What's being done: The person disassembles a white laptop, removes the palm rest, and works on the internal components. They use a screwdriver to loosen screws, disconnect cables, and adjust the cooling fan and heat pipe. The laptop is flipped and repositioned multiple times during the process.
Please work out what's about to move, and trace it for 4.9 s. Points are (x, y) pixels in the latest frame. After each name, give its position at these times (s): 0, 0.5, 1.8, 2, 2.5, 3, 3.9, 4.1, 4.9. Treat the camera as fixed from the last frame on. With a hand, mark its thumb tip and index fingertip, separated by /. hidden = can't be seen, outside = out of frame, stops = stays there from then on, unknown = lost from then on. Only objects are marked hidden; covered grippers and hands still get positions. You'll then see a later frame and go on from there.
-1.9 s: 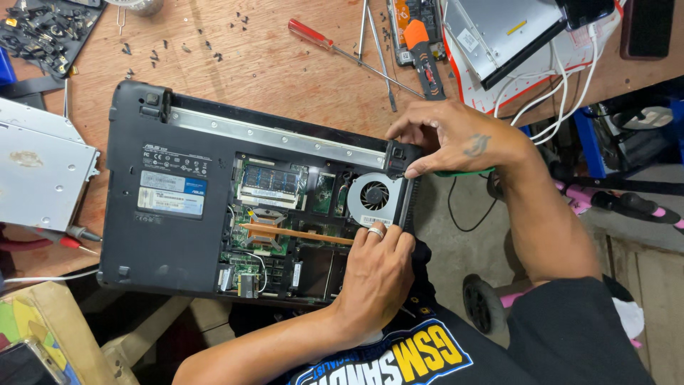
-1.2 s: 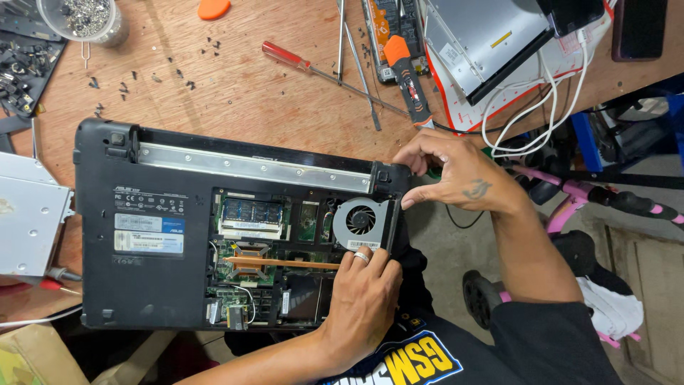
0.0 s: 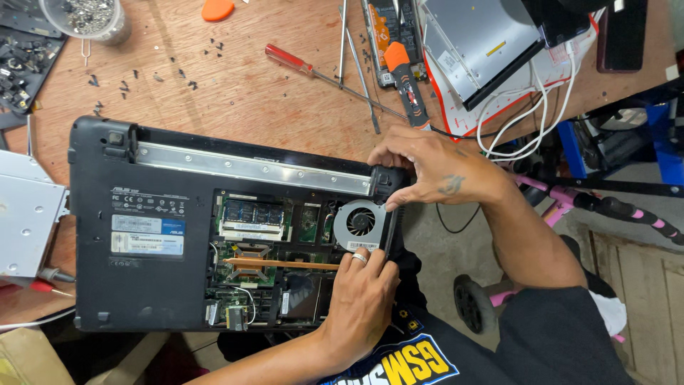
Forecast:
black ASUS laptop with exposed internals: (235, 231) (237, 228) (237, 254) (239, 259) (237, 253) (241, 250) (232, 242) (230, 243) (234, 248)
left hand: (393, 285)/(390, 281) (391, 286)/(396, 275) (112, 333)/(94, 324) (109, 337)/(93, 322) (129, 335)/(115, 320) (127, 329)/(128, 316) (149, 329)/(126, 319) (149, 331)/(124, 314) (141, 327)/(110, 309)
right hand: (386, 213)/(372, 161) (392, 208)/(387, 162) (311, 221)/(304, 185) (283, 220)/(275, 190) (278, 206)/(266, 176) (283, 202)/(272, 171) (285, 185)/(275, 161) (283, 186)/(274, 161) (268, 195)/(250, 170)

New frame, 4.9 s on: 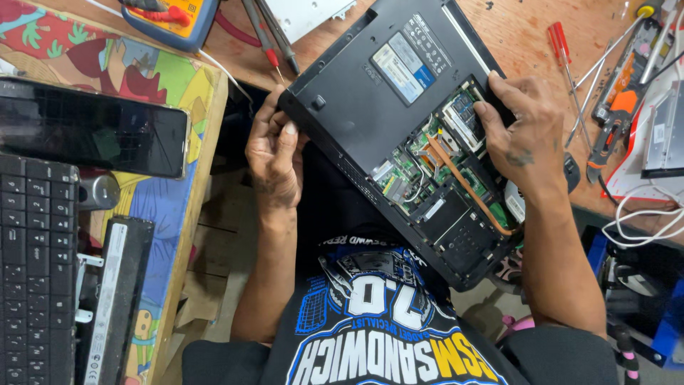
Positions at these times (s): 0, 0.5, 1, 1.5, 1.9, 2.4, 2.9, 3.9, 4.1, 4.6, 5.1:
left hand: (292, 125)/(280, 91) (309, 134)/(274, 99) (309, 144)/(282, 111) (344, 170)/(334, 141) (350, 175)/(357, 144) (348, 177)/(355, 140) (349, 181)/(358, 150) (349, 182)/(356, 148) (349, 183)/(355, 147) (354, 187)/(360, 148) (375, 180)/(368, 151)
right hand: (483, 108)/(493, 79) (387, 192)/(387, 182) (373, 184)/(370, 174) (370, 185)/(364, 175) (376, 181)/(371, 170) (389, 167)/(392, 160) (405, 157)/(417, 144) (397, 168)/(413, 159) (391, 171)/(402, 163) (388, 178)/(388, 167) (413, 178)/(393, 163)

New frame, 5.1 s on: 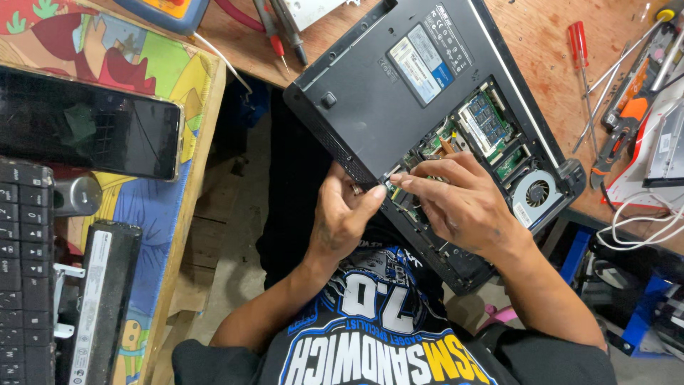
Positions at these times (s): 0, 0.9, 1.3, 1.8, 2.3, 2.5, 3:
left hand: (380, 190)/(372, 156) (368, 203)/(379, 170) (368, 205)/(382, 182) (368, 199)/(380, 181) (365, 195)/(378, 179) (361, 190)/(374, 170) (369, 188)/(376, 161)
right hand: (421, 191)/(402, 176) (399, 242)/(417, 206) (397, 237)/(417, 208) (399, 237)/(414, 205) (400, 238)/(416, 204) (401, 237)/(417, 202) (408, 232)/(424, 199)

